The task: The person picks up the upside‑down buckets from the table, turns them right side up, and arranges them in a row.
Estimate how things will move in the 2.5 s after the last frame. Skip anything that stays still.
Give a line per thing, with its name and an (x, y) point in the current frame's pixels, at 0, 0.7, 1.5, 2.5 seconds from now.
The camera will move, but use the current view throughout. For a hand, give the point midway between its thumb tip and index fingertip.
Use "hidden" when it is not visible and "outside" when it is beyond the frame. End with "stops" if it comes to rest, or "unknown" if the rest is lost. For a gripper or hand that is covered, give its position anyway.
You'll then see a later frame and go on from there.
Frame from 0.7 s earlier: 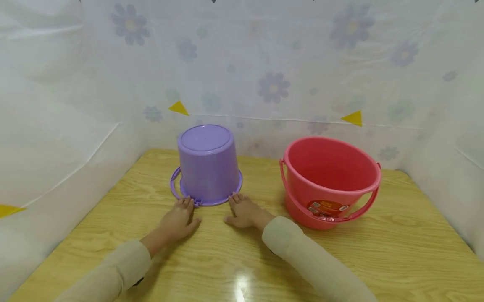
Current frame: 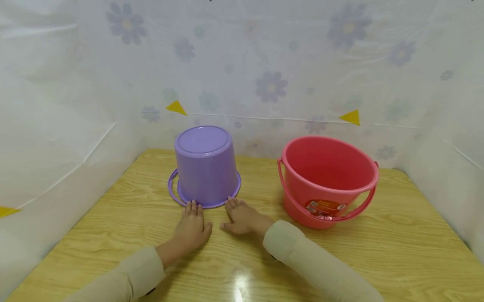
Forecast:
left hand: (207, 215) (206, 217) (204, 214) (198, 212)
right hand: (225, 213) (229, 212) (235, 198) (233, 201)

